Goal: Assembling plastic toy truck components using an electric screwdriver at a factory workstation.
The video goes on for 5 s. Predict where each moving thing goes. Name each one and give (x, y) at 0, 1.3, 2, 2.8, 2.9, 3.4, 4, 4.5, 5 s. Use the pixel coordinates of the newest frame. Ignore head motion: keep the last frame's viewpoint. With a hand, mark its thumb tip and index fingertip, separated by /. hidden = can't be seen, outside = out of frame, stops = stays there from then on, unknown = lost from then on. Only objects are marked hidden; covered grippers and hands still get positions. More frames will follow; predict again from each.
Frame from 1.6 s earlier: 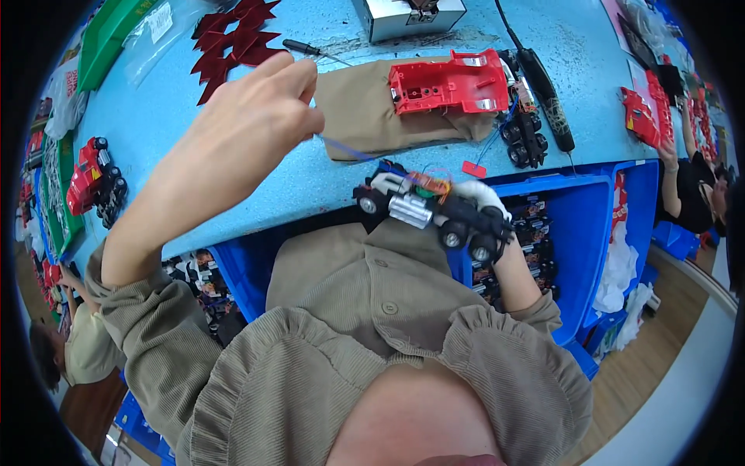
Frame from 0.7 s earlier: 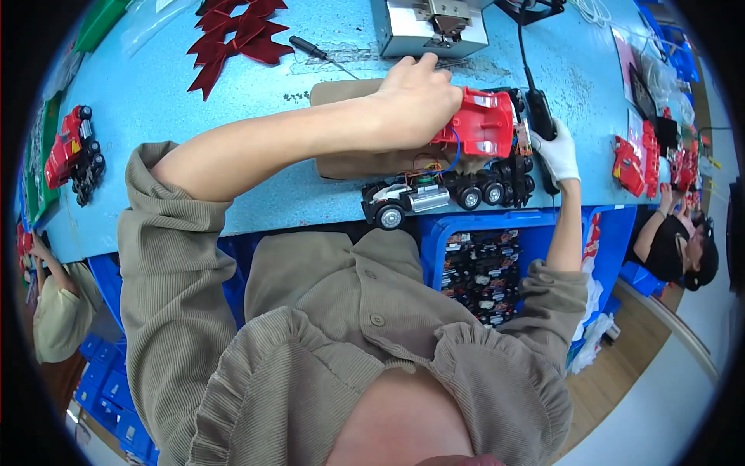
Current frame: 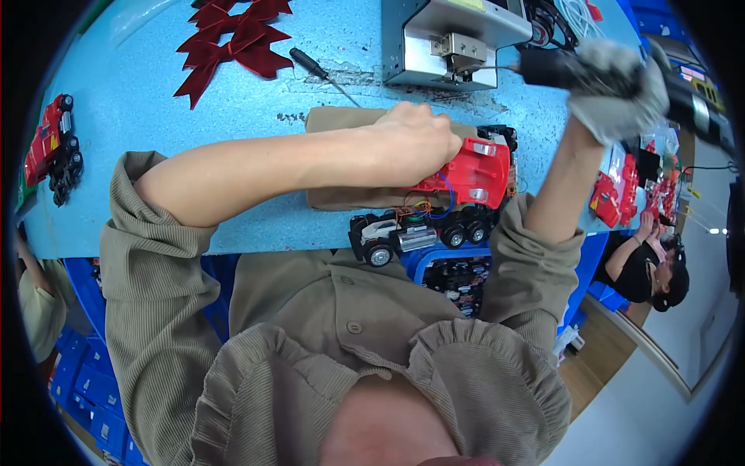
red toy truck body shell: (466, 171) (457, 164) (438, 169) (445, 172) (444, 172) (439, 171) (451, 174) (477, 188) (246, 250)
black wheeled toy truck chassis: (419, 231) (419, 231) (419, 231) (419, 231) (419, 231) (419, 231) (419, 231) (419, 231) (324, 261)
black electric screwdriver: (623, 84) (538, 243) (501, 270) (604, 198) (581, 217) (561, 201) (614, 281) (534, 172) (532, 179)
left hand: (428, 158)/(427, 149) (429, 156)/(438, 146) (413, 180)/(446, 134) (401, 182)/(425, 135) (401, 181)/(424, 135) (406, 181)/(425, 134) (404, 183)/(423, 133) (397, 186)/(413, 135) (252, 262)/(296, 225)
right hand: (649, 72)/(629, 66) (572, 232)/(598, 190) (519, 240)/(547, 215) (653, 202)/(667, 167) (614, 207)/(631, 170) (579, 189)/(595, 153) (627, 235)/(631, 220) (526, 182)/(551, 171) (335, 313)/(329, 309)

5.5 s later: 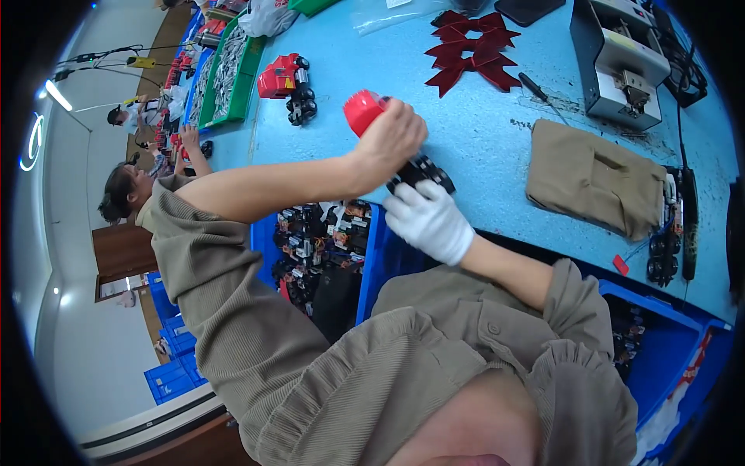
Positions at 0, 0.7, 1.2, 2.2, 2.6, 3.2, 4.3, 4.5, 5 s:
red toy truck body shell: (368, 114) (306, 69) (278, 80) stops
black wheeled toy truck chassis: (417, 175) (340, 102) (289, 101) (291, 111) stops
black electric screwdriver: (689, 221) (689, 221) (689, 221) (689, 221) (689, 221) (689, 221) (689, 221) (689, 221) (688, 246)
red toy truck body shell: hidden hidden hidden (728, 207) (658, 175) (665, 196) (636, 184) stops
black wheeled toy truck chassis: (667, 227) (667, 227) (667, 227) (667, 227) (667, 227) (703, 295) (616, 253) (606, 243) (606, 243)
left hand: (396, 142)/(421, 116) (342, 78)/(339, 72) (302, 108)/(309, 93) (579, 164)/(589, 128) (643, 195)/(657, 132) (632, 203)/(665, 174) (571, 159)/(577, 144) (570, 155)/(574, 147) (619, 160)/(626, 154)
right hand: (404, 230)/(403, 224) (461, 209)/(451, 203) unknown

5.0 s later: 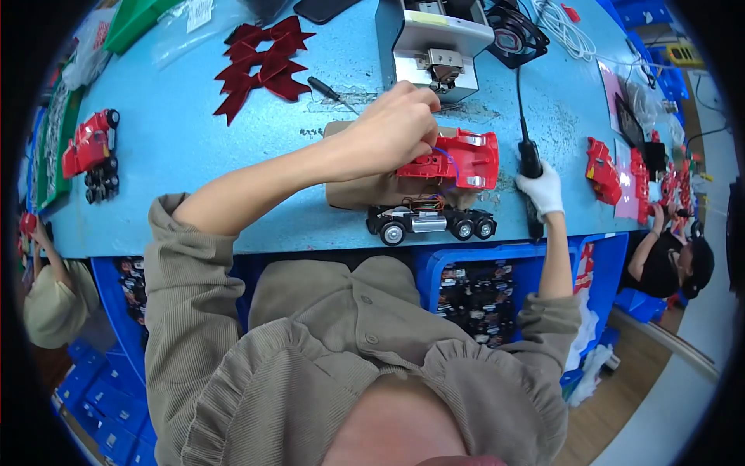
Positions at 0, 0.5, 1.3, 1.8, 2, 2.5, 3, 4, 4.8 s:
black electric screwdriver: (532, 186) (626, 179) (557, 60) (534, 22) (556, 111) (556, 212) (534, 186) (502, 180) (544, 54)
left hand: (423, 141)/(431, 132) (429, 158)/(432, 149) (429, 157)/(431, 149) (433, 155)/(435, 148) (436, 155)/(438, 148) (432, 153)/(436, 146) (435, 153)/(436, 148) (421, 183)/(445, 150) (411, 186)/(425, 136)
right hand: (516, 178)/(527, 167) (657, 172)/(659, 158) (529, 26)/(550, 13) (508, 0)/outside (551, 80)/(545, 70) (589, 203)/(590, 179) (541, 173)/(563, 136) (508, 164)/(522, 133) (541, 37)/(533, 13)

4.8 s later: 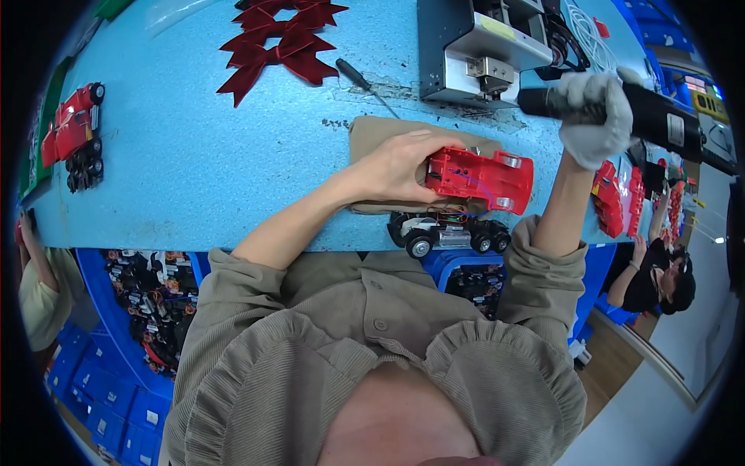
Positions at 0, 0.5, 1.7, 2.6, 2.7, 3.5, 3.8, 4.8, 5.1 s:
black electric screwdriver: (615, 114) (584, 207) (617, 274) (544, 173) stops
red toy truck body shell: (480, 179) (477, 181) (473, 185) (393, 243) (310, 216) (145, 132) (76, 128) (69, 128) (69, 128)
black wheeled toy truck chassis: (448, 233) (448, 233) (448, 233) (418, 253) (407, 260) (196, 178) (110, 163) (88, 152) (88, 152)
red toy truck body shell: (608, 198) (608, 198) (608, 198) (608, 198) (608, 198) (608, 198) (608, 198) (604, 191) (586, 172)
left hand: (439, 197)/(462, 147) (438, 195)/(461, 147) (456, 194)/(469, 143) (379, 248)/(429, 221) (357, 254)/(401, 225) (169, 149)/(183, 117) (102, 143)/(113, 117) (222, 201)/(217, 164) (239, 186)/(234, 157)
right hand: (617, 97)/(616, 69) (600, 204)/(617, 172) (628, 269)/(634, 261) (440, 248)/(453, 240) (423, 250)/(436, 243) (264, 248)/(248, 244) (484, 228)/(489, 223) (603, 181)/(614, 192) (589, 182)/(599, 177)

